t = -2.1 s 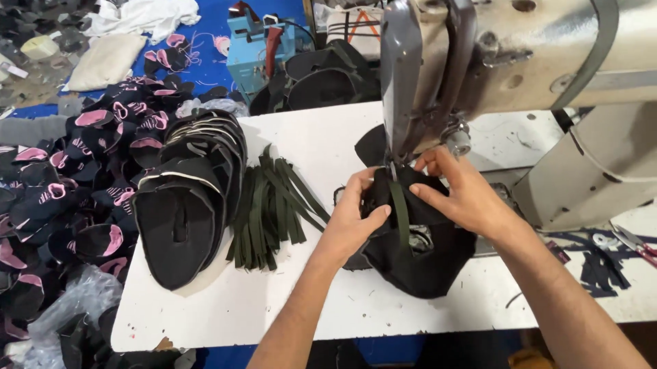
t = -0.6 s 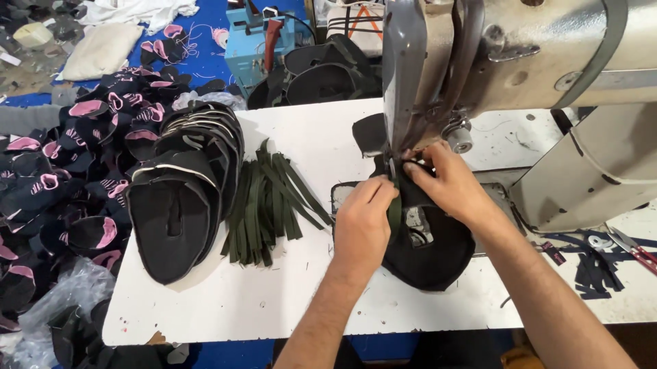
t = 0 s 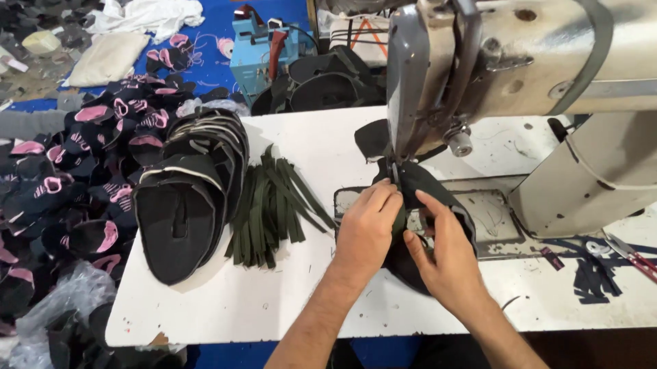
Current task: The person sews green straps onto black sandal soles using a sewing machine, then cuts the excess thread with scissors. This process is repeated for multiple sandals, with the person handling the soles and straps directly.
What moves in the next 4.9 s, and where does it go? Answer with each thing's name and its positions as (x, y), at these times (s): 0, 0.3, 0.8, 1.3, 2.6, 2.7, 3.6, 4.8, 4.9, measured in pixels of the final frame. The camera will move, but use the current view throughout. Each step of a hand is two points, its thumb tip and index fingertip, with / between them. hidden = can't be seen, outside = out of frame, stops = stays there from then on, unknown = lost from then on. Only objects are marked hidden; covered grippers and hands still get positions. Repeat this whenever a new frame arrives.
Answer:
black sandal upper with sewn green strap: (373, 138) (373, 138) (357, 151) (327, 172) (323, 176) (326, 171) (256, 69) hidden hidden
black sandal upper: (424, 220) (426, 219) (424, 202) (417, 197) (417, 193) (417, 193) (417, 193) (373, 160) (371, 157)
black scissors: hidden hidden (398, 245) (398, 245) (390, 272) (390, 270) (372, 247) (371, 256) (371, 256)
green strap: (399, 205) (400, 206) (408, 167) (415, 168) (411, 168) (411, 168) (411, 168) (384, 155) (383, 153)
left hand: (391, 209)/(397, 196) (392, 208)/(399, 193) (391, 198)/(384, 195) (382, 176)/(388, 192) (334, 176)/(302, 167) (322, 183)/(311, 177) (320, 165)/(273, 129) (380, 192)/(389, 187) (381, 187)/(389, 183)
right hand: (405, 233)/(421, 191) (405, 227)/(426, 188) (422, 167)/(422, 153) (412, 172)/(410, 151) (389, 303)/(394, 311) (388, 294)/(392, 301) (370, 275)/(388, 277) (408, 190)/(403, 184) (412, 190)/(405, 178)

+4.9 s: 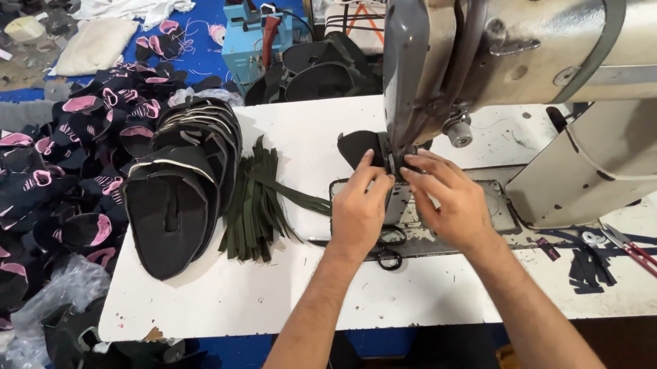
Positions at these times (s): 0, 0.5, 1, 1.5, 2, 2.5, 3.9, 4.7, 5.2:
black sandal upper: (168, 218) (168, 218) (168, 218) (174, 224) (356, 332) (443, 351) (426, 337) (421, 328) (415, 256)
green strap: hidden hidden hidden hidden hidden (327, 215) (415, 328) (415, 327) (400, 231)
left hand: (382, 182)/(390, 177) (385, 172)/(384, 172) (254, 196)/(230, 188) (175, 262)/(131, 267) (304, 333)/(297, 306) (323, 199)/(322, 196) (415, 301)/(411, 307) (413, 293)/(402, 292) (396, 191)/(394, 193)
right hand: (414, 185)/(407, 172) (639, 196)/(653, 179) (569, 253)/(569, 237) (440, 273)/(429, 266) (418, 271)/(405, 266) (456, 309)/(447, 297) (423, 300)/(419, 305) (420, 293)/(422, 294) (417, 209)/(422, 193)

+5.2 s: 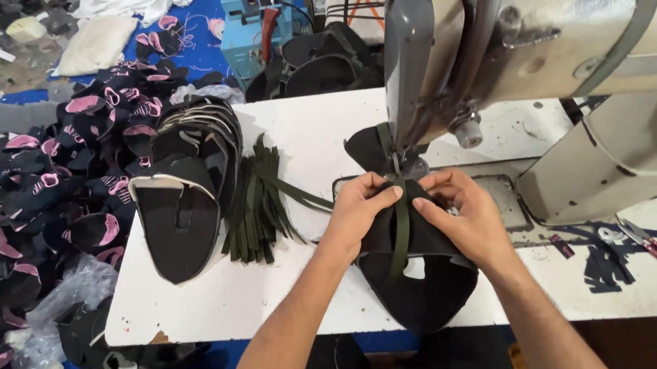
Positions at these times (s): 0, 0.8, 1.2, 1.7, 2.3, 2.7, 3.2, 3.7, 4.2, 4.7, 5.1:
black sandal upper: (374, 147) (374, 147) (374, 147) (374, 147) (374, 147) (374, 147) (364, 140) (325, 169) (320, 175) stops
black sandal upper: (416, 254) (426, 226) (428, 227) (431, 225) (426, 219) (429, 223) (433, 194) (421, 183) (427, 186) stops
black scissors: (351, 253) (351, 253) (351, 253) (351, 253) (351, 253) (351, 253) (351, 253) (351, 253) (351, 253) (350, 247) (398, 285)
green strap: (401, 228) (405, 208) (398, 214) (402, 220) (398, 214) (398, 218) (413, 167) (406, 165) (419, 160) stops
left hand: (397, 187)/(395, 188) (394, 183)/(389, 166) (385, 179)/(395, 169) (393, 202)/(401, 192) (389, 193)/(400, 180) (389, 198)/(399, 180) (390, 188)/(381, 184) (387, 170)/(391, 182) (384, 171)/(387, 188) (382, 169)/(383, 190) (374, 191)/(377, 196)
right hand: (419, 204)/(424, 188) (416, 178)/(427, 158) (414, 177)/(422, 160) (411, 167)/(426, 160) (433, 213)/(437, 180) (418, 213)/(433, 173) (424, 152)/(421, 133) (411, 162)/(410, 149) (453, 175)/(459, 150) (399, 263)/(392, 245) (413, 303)/(415, 298)

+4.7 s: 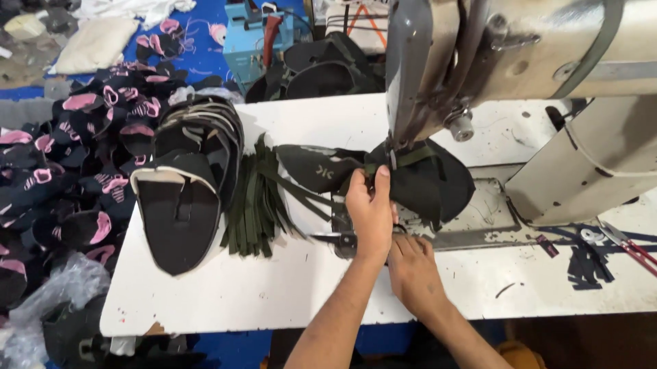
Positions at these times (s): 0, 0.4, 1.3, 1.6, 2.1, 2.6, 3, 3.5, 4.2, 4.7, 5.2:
black sandal upper: (320, 168) (320, 168) (304, 176) (277, 69) hidden hidden hidden hidden hidden hidden hidden
black sandal upper: (426, 182) (427, 186) (427, 186) (427, 186) (400, 159) (388, 156) (372, 157) (374, 145) (376, 154) stops
black sandal upper with white edge: (178, 213) (178, 213) (178, 213) (178, 213) (178, 213) (178, 213) (178, 213) (178, 213) (185, 217) (326, 271) (439, 331)
black scissors: (349, 241) (393, 280) (382, 241) (380, 235) (388, 238) stops
green strap: (413, 157) (414, 159) (414, 159) (414, 159) (398, 162) (395, 158) (387, 150) (390, 138) (383, 148) stops
green strap: hidden hidden hidden hidden hidden hidden hidden hidden (307, 195) (307, 195) (318, 209)
left hand: (382, 166)/(382, 186) (373, 188)/(375, 194) (310, 185)/(305, 183) (341, 146)/(323, 94) (384, 182)/(384, 183) (387, 187)/(391, 187) (386, 181)/(388, 178) (386, 170)/(385, 170) (191, 249)/(145, 255) (277, 302)/(267, 273) (305, 205)/(308, 202)
right hand: (394, 260)/(388, 242) (407, 300)/(408, 295) (377, 256)/(390, 261) (387, 257)/(396, 241) (409, 201)/(421, 178) (422, 190)/(409, 184) (416, 184)/(408, 175) (649, 179)/(642, 171) (499, 276)/(491, 267) (417, 268)/(405, 253) (471, 303)/(466, 287)

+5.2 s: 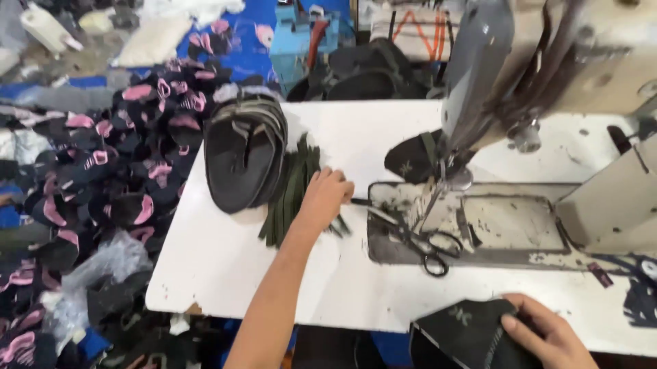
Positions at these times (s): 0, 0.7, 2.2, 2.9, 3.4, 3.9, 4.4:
black sandal upper with white edge: (472, 336) (473, 320) (461, 324) (470, 274) (477, 232) (480, 229) (478, 235)
green strap: (354, 201) (445, 334) (447, 334) (448, 277) (438, 243) (449, 234) (454, 234)
left hand: (341, 196)/(345, 193) (445, 292)/(443, 288) (447, 282)/(433, 267) (448, 214)/(436, 215) (438, 173)/(434, 182) (443, 173)/(438, 172) (449, 177)/(440, 171)
right hand: (509, 311)/(504, 295) (455, 289)/(457, 282) (452, 288)/(450, 284) (461, 224)/(473, 213) (454, 183)/(477, 169) (459, 185)/(476, 158) (463, 185)/(475, 157)

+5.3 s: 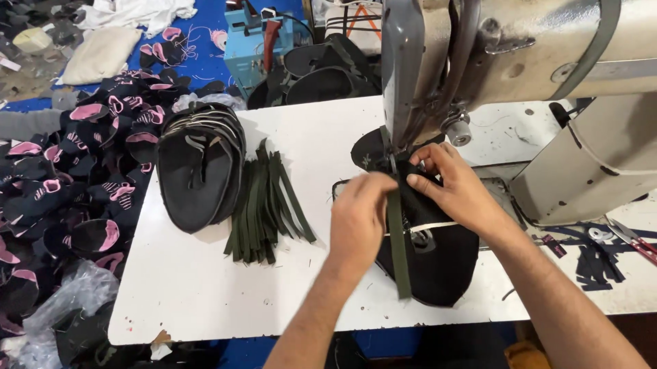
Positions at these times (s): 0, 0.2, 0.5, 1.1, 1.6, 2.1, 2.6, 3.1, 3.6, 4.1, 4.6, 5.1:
black sandal upper: (372, 150) (372, 150) (372, 150) (372, 150) (372, 150) (372, 150) (372, 150) (372, 150) (372, 150) (372, 150) (372, 150) (343, 158)
black sandal upper with white edge: (428, 234) (427, 236) (429, 232) (431, 226) (430, 223) (435, 224) (437, 221) (435, 225) (432, 225) (428, 224) (434, 221) (419, 200)
green strap: (386, 140) (386, 140) (386, 140) (386, 140) (386, 140) (386, 140) (386, 140) (386, 140) (386, 140) (386, 140) (386, 140) (353, 154)
green strap: (397, 236) (400, 239) (401, 239) (404, 236) (400, 225) (399, 224) (400, 231) (402, 231) (405, 223) (404, 222) (415, 214) (447, 162)
left hand: (384, 195)/(391, 187) (389, 215)/(398, 206) (391, 210)/(397, 200) (391, 203)/(397, 193) (387, 198)/(395, 188) (386, 191)/(392, 181) (391, 203)/(396, 191) (391, 204)/(395, 194) (372, 190)/(375, 178) (380, 170)/(383, 171) (377, 171)/(375, 175) (379, 171)/(384, 187)
right hand: (410, 181)/(417, 163) (410, 181)/(416, 164) (409, 176)/(416, 161) (414, 173)/(418, 156) (428, 163)/(435, 149) (420, 219)/(420, 194) (420, 222)/(420, 201) (418, 223)/(419, 202) (406, 237)/(425, 198) (391, 232)/(425, 197) (399, 209)/(424, 180) (416, 170)/(423, 159)

